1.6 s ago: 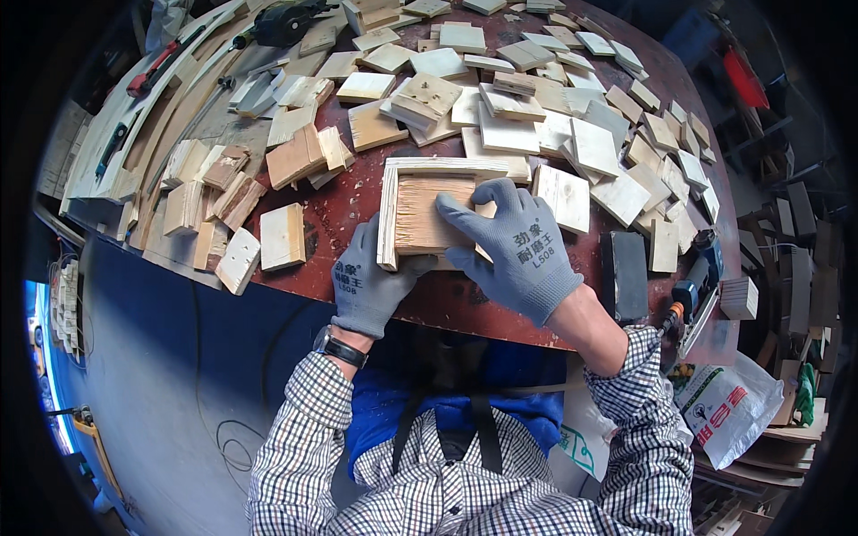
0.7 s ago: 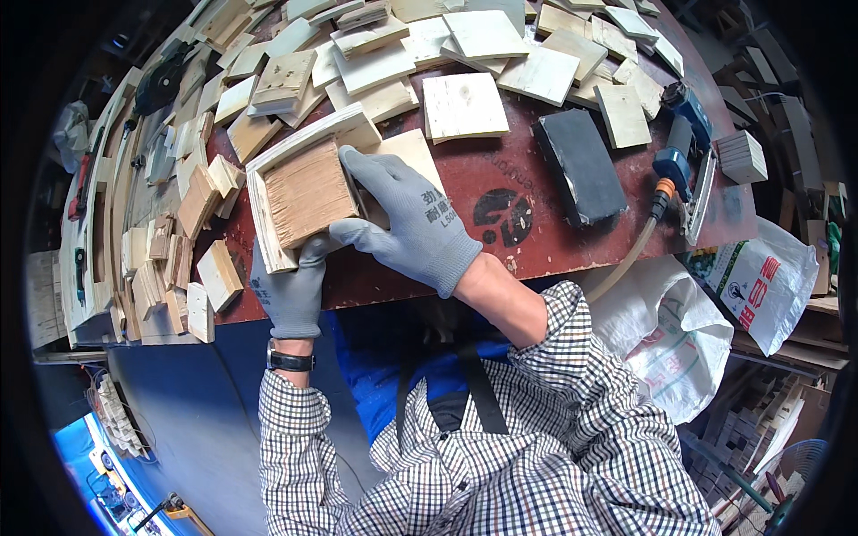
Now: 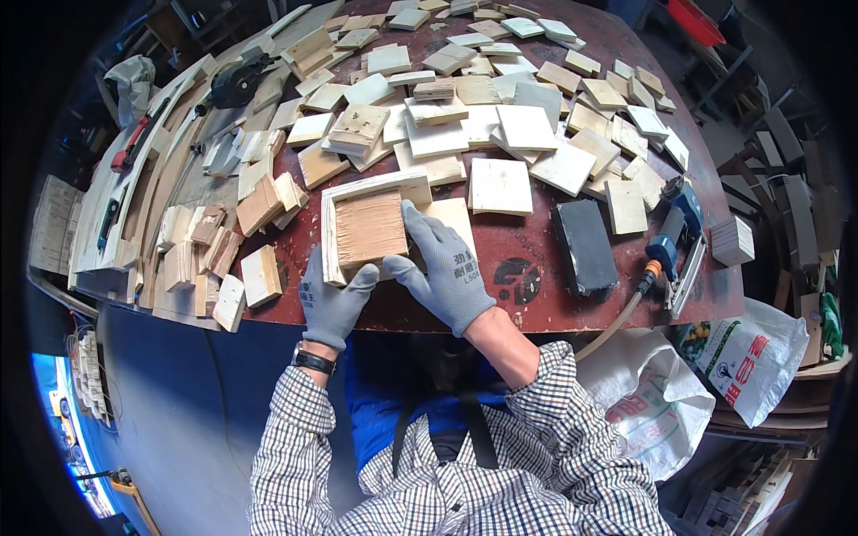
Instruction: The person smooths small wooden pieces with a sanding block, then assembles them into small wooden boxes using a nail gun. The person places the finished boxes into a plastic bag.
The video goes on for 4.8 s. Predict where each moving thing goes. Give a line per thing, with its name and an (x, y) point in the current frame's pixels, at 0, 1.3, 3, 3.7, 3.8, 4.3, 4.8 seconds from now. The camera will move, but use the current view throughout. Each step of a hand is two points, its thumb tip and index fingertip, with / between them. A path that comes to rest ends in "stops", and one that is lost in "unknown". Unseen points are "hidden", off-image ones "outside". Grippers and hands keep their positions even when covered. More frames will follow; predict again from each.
rough-grained brown wood square: (370, 228) (365, 229) (352, 230) stops
tan plywood square: (320, 163) (320, 163) (320, 163) (323, 159) (318, 162) (307, 153) (381, 118)
left hand: (380, 267)/(343, 241) (387, 262)/(344, 228) (397, 260)/(347, 224) (402, 262)/(349, 228) (398, 259)/(346, 226) (396, 256)/(346, 221) (392, 263)/(338, 223)
right hand: (388, 260)/(410, 201) (400, 264)/(410, 198) (443, 248)/(432, 208) (350, 184)/(329, 144) (337, 186)/(329, 142) (319, 176)/(311, 113) (382, 164)/(408, 73)

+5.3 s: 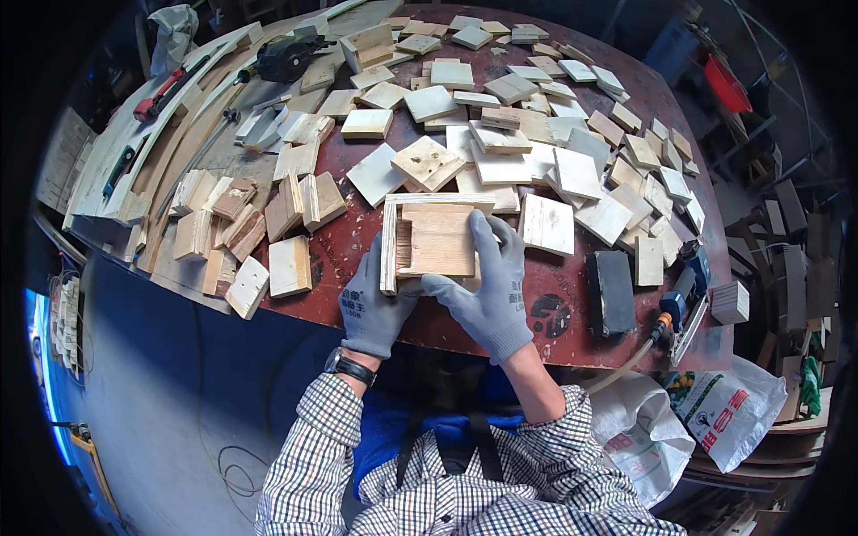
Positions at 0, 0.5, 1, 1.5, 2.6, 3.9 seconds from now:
tan plywood square: (441, 240) (407, 237) (407, 238) (403, 230) (443, 132) (443, 132)
pale white wood square: (603, 217) (603, 217) (603, 217) (603, 217) (615, 210) (427, 237)
left hand: (431, 279)/(384, 233) (420, 278)/(388, 235) (419, 275)/(390, 234) (406, 280)/(379, 255) (423, 284)/(379, 242) (430, 278)/(386, 233)
right hand: (427, 280)/(490, 204) (396, 276)/(411, 212) (400, 273)/(412, 222) (413, 260)/(425, 215) (618, 243)/(631, 195) (423, 287)/(500, 195)

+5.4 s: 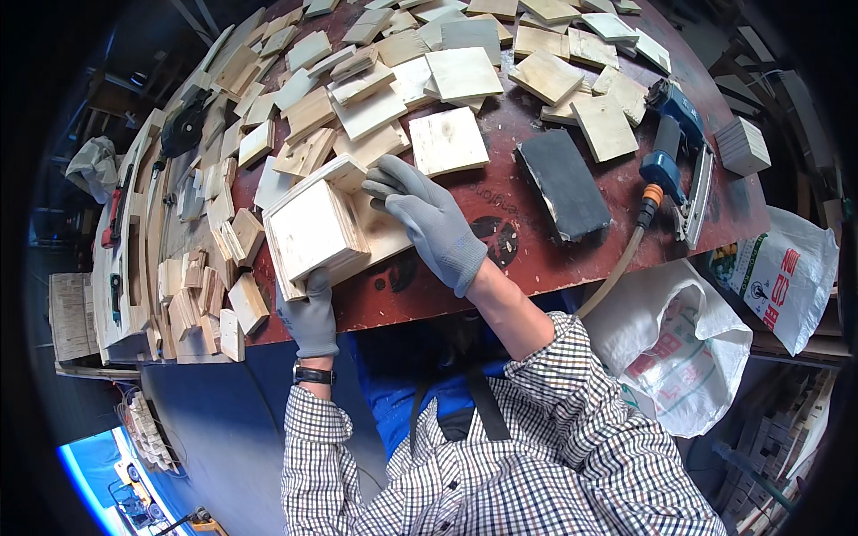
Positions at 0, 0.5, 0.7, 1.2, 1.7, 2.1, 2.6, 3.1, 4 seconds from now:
rough-grained brown wood square: hidden hidden hidden hidden (329, 230) (490, 246) (450, 235) hidden hidden
pale white wood square: (314, 228) (322, 209) (325, 203) (331, 202) (360, 194) (528, 240) (479, 247) (494, 250) (494, 250)
brown wood square with dark holes: hidden hidden hidden hidden (327, 240) (484, 255) hidden hidden hidden
left hand: (320, 269)/(305, 260) (335, 251)/(307, 237) (353, 251)/(306, 230) (359, 251)/(304, 228) (360, 252)/(304, 229) (356, 260)/(304, 237) (356, 258)/(305, 236) (368, 263)/(308, 235) (357, 243)/(305, 218)
right hand: (391, 202)/(379, 166) (356, 241)/(325, 188) (353, 236)/(328, 187) (359, 240)/(333, 182) (391, 229)/(355, 177) (540, 285)/(551, 227) (441, 278)/(455, 195) (372, 258)/(390, 215) (372, 235)/(374, 186)

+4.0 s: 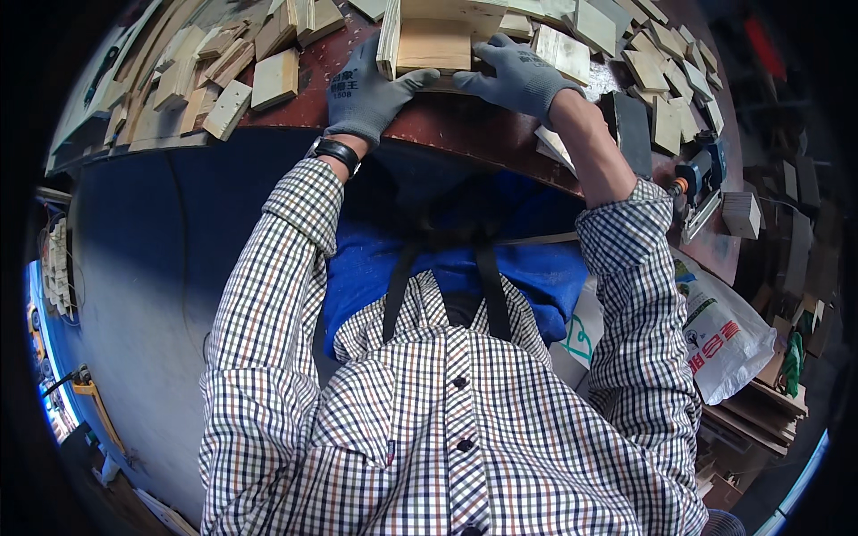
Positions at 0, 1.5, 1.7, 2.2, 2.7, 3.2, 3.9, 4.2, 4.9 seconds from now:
blue pneumatic nail gun: (705, 163) (705, 163) (698, 166) (748, 173) outside outside outside outside outside
left hand: (441, 77)/(396, 35) (415, 84)/(373, 65) (425, 86)/(377, 64) (448, 88)/(396, 49) (439, 91)/(385, 50) (447, 95)/(389, 45) stops
right hand: (455, 80)/(472, 51) (734, 193)/(725, 198) (689, 149)/(704, 182) (731, 167)/(730, 179) (712, 2)/(686, 0) (528, 21)/(519, 17) (539, 43)/(529, 33) (533, 44)/(523, 30) (523, 28)/(517, 24)

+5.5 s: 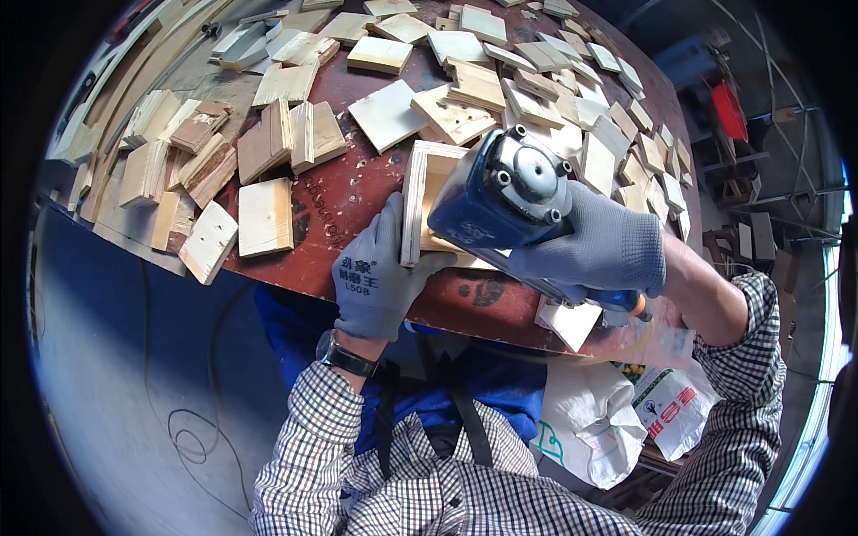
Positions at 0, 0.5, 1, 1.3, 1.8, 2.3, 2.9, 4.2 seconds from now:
blue pneumatic nail gun: (512, 201) (515, 211) (512, 210) (698, 273) (673, 290) (658, 280) (662, 293) (666, 309)
pale white wood square: (571, 322) (571, 322) (571, 322) (571, 322) (571, 322) (571, 322) (571, 322) (564, 295)
left hand: (452, 259)/(399, 195) (455, 263)/(402, 199) (446, 253)/(389, 193) (445, 252)/(393, 205) (432, 246)/(382, 205) (428, 251)/(378, 208) (444, 250)/(396, 204) (441, 255)/(392, 196)
right hand: (516, 261)/(502, 243) (518, 265)/(506, 252) (512, 282)/(508, 256) (690, 319)/(684, 277) (662, 300)/(694, 291) (648, 291)/(679, 283) (653, 299)/(676, 290) (550, 321)/(583, 247)

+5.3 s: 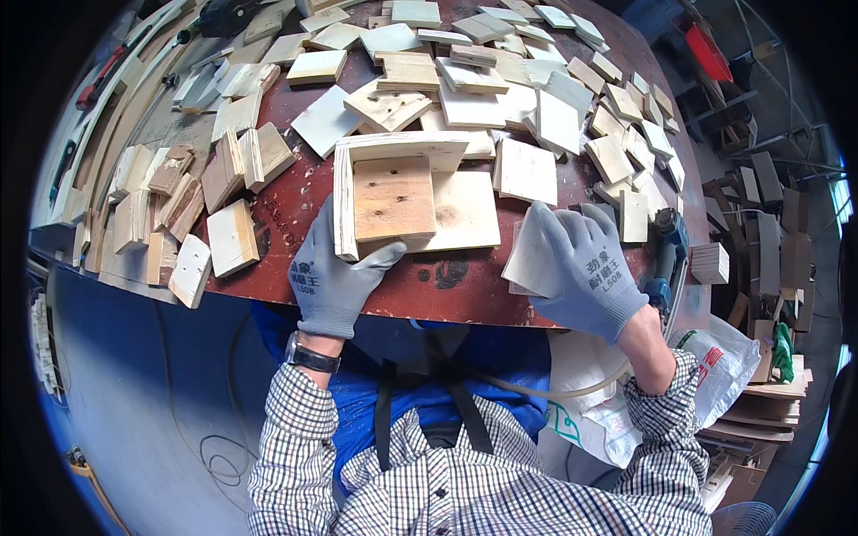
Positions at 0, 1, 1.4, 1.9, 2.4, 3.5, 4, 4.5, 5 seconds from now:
blue pneumatic nail gun: (669, 257) (669, 257) (669, 257) (669, 257) (669, 257) (784, 238) (513, 138) (488, 136) (481, 142)
brown wood square with dark holes: (394, 197) (379, 197) (375, 194) (387, 196) (395, 198) stops
left hand: (403, 247)/(344, 194) (393, 243)/(339, 207) (384, 240)/(336, 208) (397, 243)/(348, 201) (394, 232)/(343, 200) (414, 238)/(352, 182) (412, 235)/(348, 185) (415, 243)/(341, 188) (411, 246)/(348, 191)
right hand: (538, 286)/(542, 203) (415, 241)/(435, 207) (523, 206)/(526, 183) (418, 228)/(434, 196) (488, 212)/(511, 171) (783, 256)/(770, 230) (508, 186)/(501, 164) (494, 197)/(484, 173) (488, 208)/(474, 166)

